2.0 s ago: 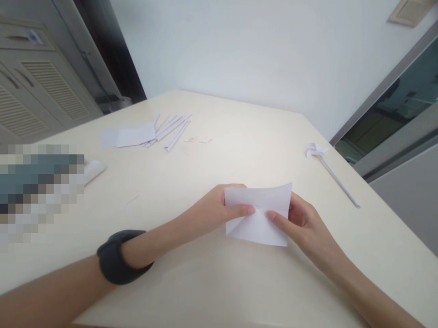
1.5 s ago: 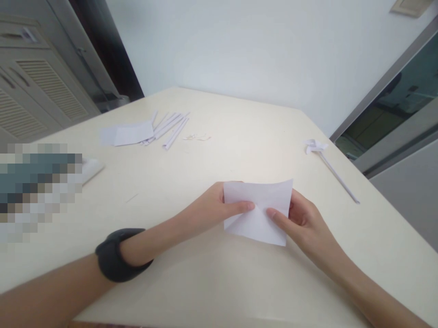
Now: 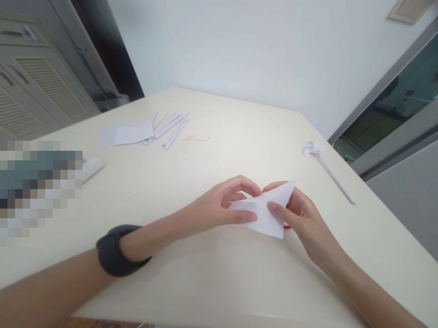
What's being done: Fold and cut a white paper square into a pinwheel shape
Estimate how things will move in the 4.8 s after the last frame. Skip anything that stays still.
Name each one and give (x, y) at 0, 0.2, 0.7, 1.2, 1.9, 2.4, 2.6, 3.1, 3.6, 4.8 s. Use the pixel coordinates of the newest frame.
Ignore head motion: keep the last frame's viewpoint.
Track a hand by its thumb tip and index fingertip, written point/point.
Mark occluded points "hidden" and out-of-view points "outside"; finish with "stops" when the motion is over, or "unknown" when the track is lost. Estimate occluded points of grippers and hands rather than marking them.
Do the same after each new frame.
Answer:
white paper square: (264, 210) (259, 207) (258, 202) (262, 203) (259, 205) (261, 205) (260, 205) (257, 210) (255, 206) (247, 225)
left hand: (260, 216)/(261, 198) (255, 200)/(258, 194) (248, 192)/(261, 180) (254, 203)/(261, 190) (261, 206)/(279, 210) (255, 195)/(265, 202) (256, 197)/(263, 208) (257, 218)/(266, 218) (255, 201)/(261, 195) (258, 215)/(255, 205)
right hand: (269, 202)/(267, 194) (268, 202)/(263, 189) (273, 200)/(266, 188) (289, 187)/(270, 184) (268, 203)/(264, 202) (265, 204)/(263, 199) (262, 209)/(260, 206) (261, 209)/(264, 217) (265, 204)/(264, 214) (256, 214)/(259, 222)

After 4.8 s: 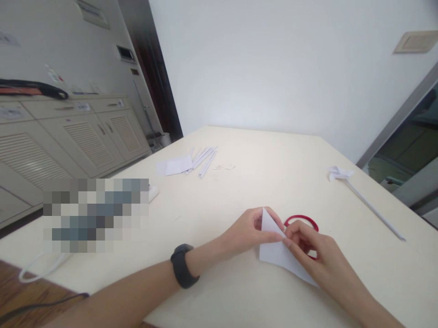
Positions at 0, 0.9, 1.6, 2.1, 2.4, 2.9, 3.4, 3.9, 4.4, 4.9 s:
white paper square: (277, 248) (277, 243) (274, 241) (275, 242) (279, 234) (285, 245) (286, 244) (286, 252) (284, 240) (286, 237)
left hand: (287, 238)/(283, 229) (288, 230)/(285, 230) (289, 232)/(285, 219) (291, 234)/(286, 217) (273, 216)/(270, 197) (287, 233)/(292, 234) (286, 233)/(287, 238) (282, 238)/(287, 245) (276, 231)/(280, 238) (278, 228)/(278, 235)
right hand: (285, 238)/(288, 247) (289, 232)/(293, 240) (291, 234)/(293, 239) (294, 241)/(295, 244) (295, 235)/(295, 237) (295, 237)/(296, 241) (294, 239)/(295, 241) (293, 241)/(292, 243) (294, 236)/(294, 241) (295, 234)/(296, 239)

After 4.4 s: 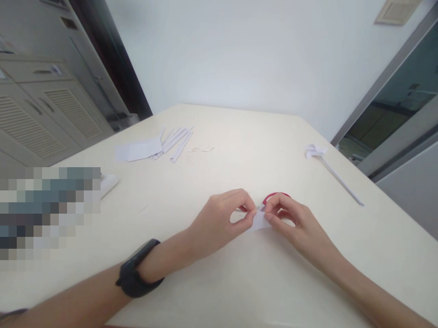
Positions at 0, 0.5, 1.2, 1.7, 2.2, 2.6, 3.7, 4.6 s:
white paper square: (259, 220) (260, 218) (260, 224) (254, 210) (261, 229) (261, 235) (267, 219) (267, 224)
left hand: (251, 213)/(254, 219) (253, 209)/(252, 217) (259, 213)/(262, 220) (251, 199)/(252, 207) (258, 212)/(261, 218) (263, 217)/(260, 223) (248, 203)/(247, 210) (263, 226)/(277, 211)
right hand: (269, 215)/(269, 220) (270, 214)/(271, 218) (266, 216)/(267, 219) (277, 200)/(280, 205) (264, 215)/(266, 219) (264, 217)/(268, 222) (277, 206)/(281, 214) (273, 202)/(274, 210)

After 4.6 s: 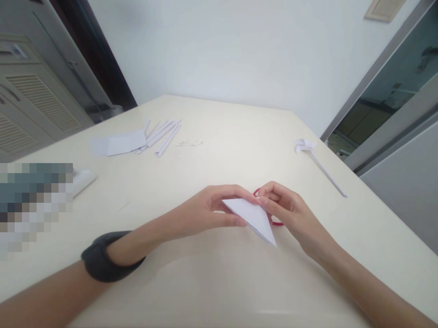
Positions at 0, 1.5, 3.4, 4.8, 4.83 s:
white paper square: (254, 218) (260, 192) (250, 221) (241, 194) (242, 194)
left hand: (249, 220)/(264, 205) (248, 198)/(256, 202) (243, 216)/(244, 209) (237, 193)/(230, 199) (237, 193)/(228, 199)

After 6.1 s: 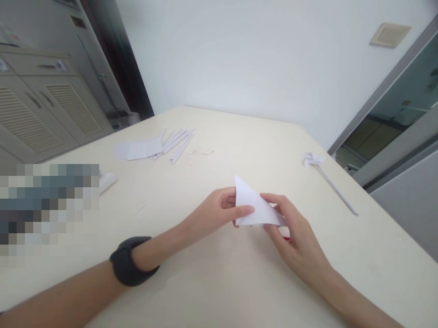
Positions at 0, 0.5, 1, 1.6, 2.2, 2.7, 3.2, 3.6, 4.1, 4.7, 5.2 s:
white paper square: (255, 206) (263, 209) (263, 213) (261, 217) (249, 210) (247, 213) (247, 209) (239, 195) (228, 174) (217, 160) (227, 161)
red-handled scissors: (271, 216) (271, 216) (271, 216) (271, 216) (271, 216) (271, 216) (271, 216) (271, 216) (266, 218) (274, 217) (270, 231)
left hand: (256, 207)/(258, 203) (259, 217)/(263, 193) (251, 210)/(264, 198) (256, 215)/(265, 202) (251, 212)/(254, 197) (246, 213)/(249, 196) (246, 210)/(249, 193) (239, 194)/(243, 182) (225, 172)/(232, 160) (208, 157)/(218, 144) (222, 166)/(227, 152)
right hand: (269, 222)/(261, 201) (278, 202)/(269, 206) (278, 202)/(271, 213) (272, 211)/(275, 222) unknown

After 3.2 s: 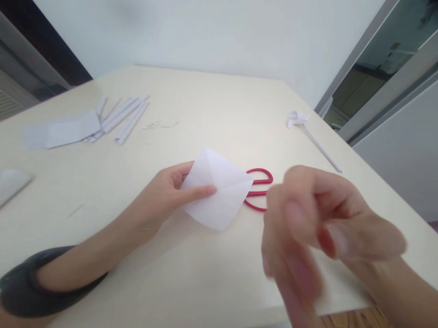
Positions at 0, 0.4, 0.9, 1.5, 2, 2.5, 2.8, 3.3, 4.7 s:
white paper square: (216, 189) (200, 174) (173, 146) (138, 124) (158, 124) (180, 139) stops
red-handled scissors: (253, 189) (253, 189) (242, 195) (246, 197) (239, 216) (238, 219) (242, 217) stops
left hand: (213, 191)/(218, 169) (197, 173)/(205, 155) (162, 143)/(179, 125) (116, 120)/(135, 95) (146, 133)/(156, 109) (165, 147)/(175, 128) (165, 146)/(175, 128) (165, 147)/(171, 133) (162, 143)/(174, 127)
right hand: (272, 213)/(259, 218) (257, 173)/(265, 186) (248, 196)/(243, 187) (232, 212)/(235, 213) (218, 235)/(206, 221) (232, 214)/(203, 238) (214, 240)/(200, 224) (237, 208)/(220, 244) (236, 207)/(220, 243)

